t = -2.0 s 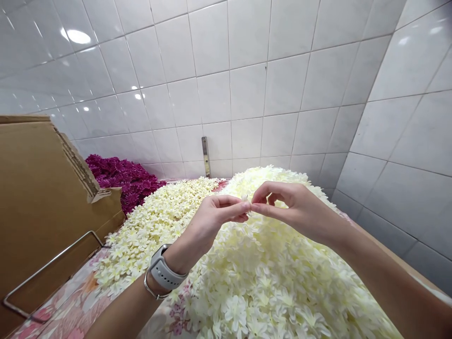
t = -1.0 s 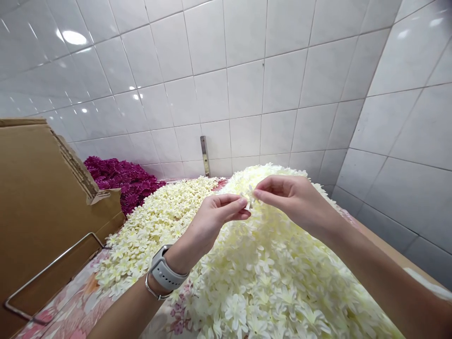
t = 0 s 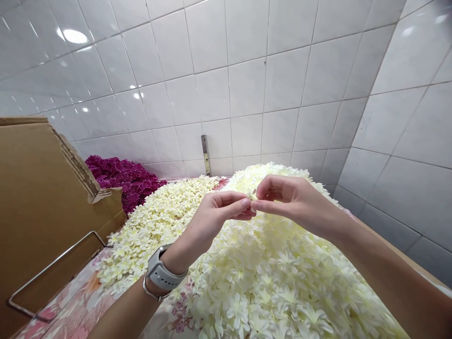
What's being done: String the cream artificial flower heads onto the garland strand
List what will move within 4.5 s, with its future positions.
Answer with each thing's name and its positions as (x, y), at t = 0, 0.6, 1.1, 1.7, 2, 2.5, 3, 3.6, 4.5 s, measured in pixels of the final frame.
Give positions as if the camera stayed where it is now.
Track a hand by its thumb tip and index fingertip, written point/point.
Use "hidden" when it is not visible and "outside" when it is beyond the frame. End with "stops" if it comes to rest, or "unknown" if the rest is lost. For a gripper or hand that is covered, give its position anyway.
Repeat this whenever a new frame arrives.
left hand: (255, 201)/(260, 206) (249, 196)/(248, 202) (250, 197)/(251, 202) (254, 201)/(258, 206) (248, 196)/(249, 200) (253, 200)/(255, 205) (253, 199)/(256, 204) (250, 197)/(250, 202) (255, 202)/(253, 209)
right hand: (251, 205)/(259, 205) (261, 185)/(268, 187) (256, 188)/(260, 196) (251, 195)/(255, 208) (263, 182)/(271, 190) (254, 195)/(255, 209) (248, 199)/(257, 209) (259, 186)/(265, 195) (258, 191)/(257, 195)

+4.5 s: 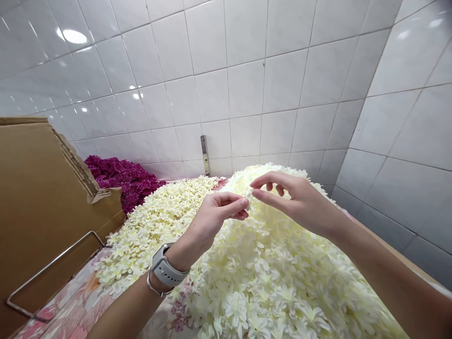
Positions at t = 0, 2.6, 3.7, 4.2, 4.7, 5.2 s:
cream artificial flower head: hidden hidden (156, 187) (155, 190) (197, 181) (242, 201)
left hand: (253, 201)/(251, 208) (167, 201)/(168, 198) (150, 183)/(153, 181) (149, 183)/(152, 182) (202, 184)/(207, 176) (246, 209)/(247, 201)

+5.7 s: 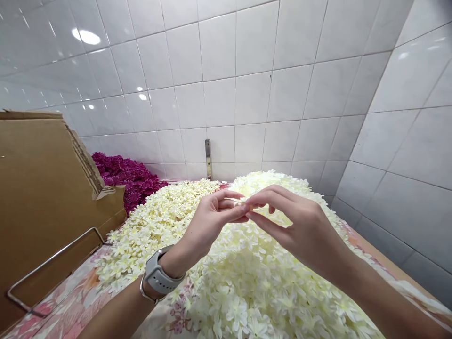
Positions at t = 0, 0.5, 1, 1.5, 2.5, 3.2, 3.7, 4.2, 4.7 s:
cream artificial flower head: hidden hidden hidden hidden hidden hidden (256, 198) (269, 189) (272, 182)
left hand: (255, 206)/(252, 202) (250, 202)/(251, 202) (238, 211)/(239, 213) (239, 213)/(244, 215) (254, 204)/(258, 209) (254, 207)/(252, 212) (252, 204)/(249, 208) (247, 202)/(246, 206) (256, 212)/(257, 213)
right hand: (254, 211)/(250, 213) (258, 206)/(252, 208) (247, 210)/(255, 213) (251, 208)/(255, 196) (254, 205)/(253, 207) (255, 205)/(259, 204) (257, 196)/(256, 202) (268, 187)/(265, 186) (269, 187)/(274, 185)

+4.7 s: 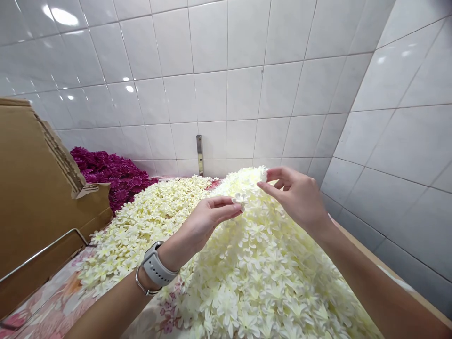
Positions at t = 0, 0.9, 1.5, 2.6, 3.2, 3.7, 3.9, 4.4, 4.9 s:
cream artificial flower head: (239, 203) (244, 199) (235, 199) (238, 199) (235, 198) (235, 199) (234, 197) (222, 190) (213, 186)
cream artificial flower head: (262, 177) (249, 196) (257, 182) (249, 198) (266, 183) (269, 178) (269, 172) (253, 163) (253, 168)
left hand: (246, 207)/(247, 208) (244, 203)/(245, 211) (240, 198)/(240, 206) (241, 199)/(240, 206) (240, 197)/(239, 205) (241, 197)/(238, 205) (241, 196)/(238, 205) (228, 186)/(227, 195) (219, 180)/(220, 188)
right hand: (259, 183)/(264, 180) (247, 198)/(246, 205) (257, 180)/(258, 178) (240, 203)/(241, 204) (260, 184)/(259, 186) (262, 180)/(263, 177) (260, 177)/(270, 185) (243, 169)/(252, 171) (245, 176)/(255, 174)

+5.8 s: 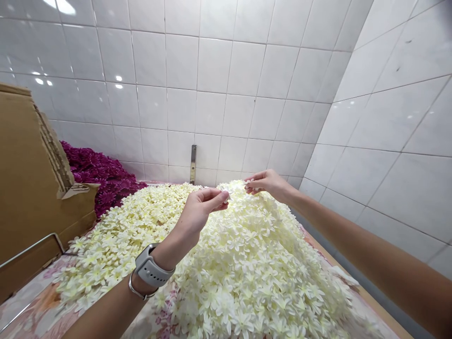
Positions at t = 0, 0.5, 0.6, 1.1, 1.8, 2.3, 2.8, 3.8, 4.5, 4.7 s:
cream artificial flower head: (226, 196) (228, 196) (228, 197) (228, 198) (228, 198) (231, 201) (232, 203) (243, 207) (245, 196) (252, 183)
cream artificial flower head: (249, 185) (250, 183) (249, 182) (249, 180) (252, 177) (258, 178) (253, 182) hidden hidden hidden
left hand: (233, 192)/(231, 199) (235, 194)/(232, 201) (235, 194)/(233, 202) (235, 194)/(233, 203) (235, 194)/(232, 203) (237, 199)/(237, 205) (237, 201)/(236, 206) (250, 208)/(248, 216) (251, 202)/(246, 197) (262, 184)/(255, 182)
right hand: (241, 188)/(246, 186) (243, 189)/(249, 187) (243, 186)/(245, 184) (242, 185)/(245, 186) (247, 181)/(248, 178) (252, 184)/(255, 178) (249, 184)/(248, 182) (240, 215)/(246, 213) (242, 201)/(246, 205) (245, 187)/(250, 190)

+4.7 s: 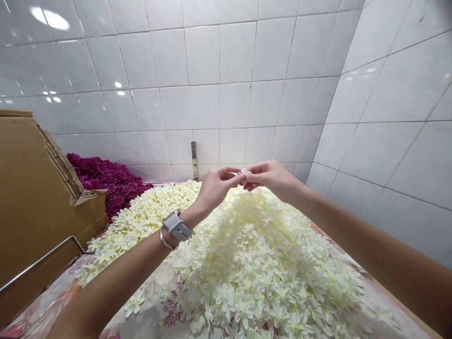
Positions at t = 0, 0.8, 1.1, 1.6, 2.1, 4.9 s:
cream artificial flower head: (243, 176) (254, 171) (247, 167) (253, 168) (251, 172) hidden
left hand: (252, 177)/(247, 174) (255, 171)/(253, 174) (244, 167)/(245, 170) (255, 171)/(253, 171) (252, 172)/(251, 173) (181, 189)/(186, 195)
right hand: (236, 181)/(243, 183) (250, 175)/(256, 176) (253, 167)/(256, 171) (250, 173)/(255, 178) (251, 175)/(249, 174) (244, 208)/(239, 204)

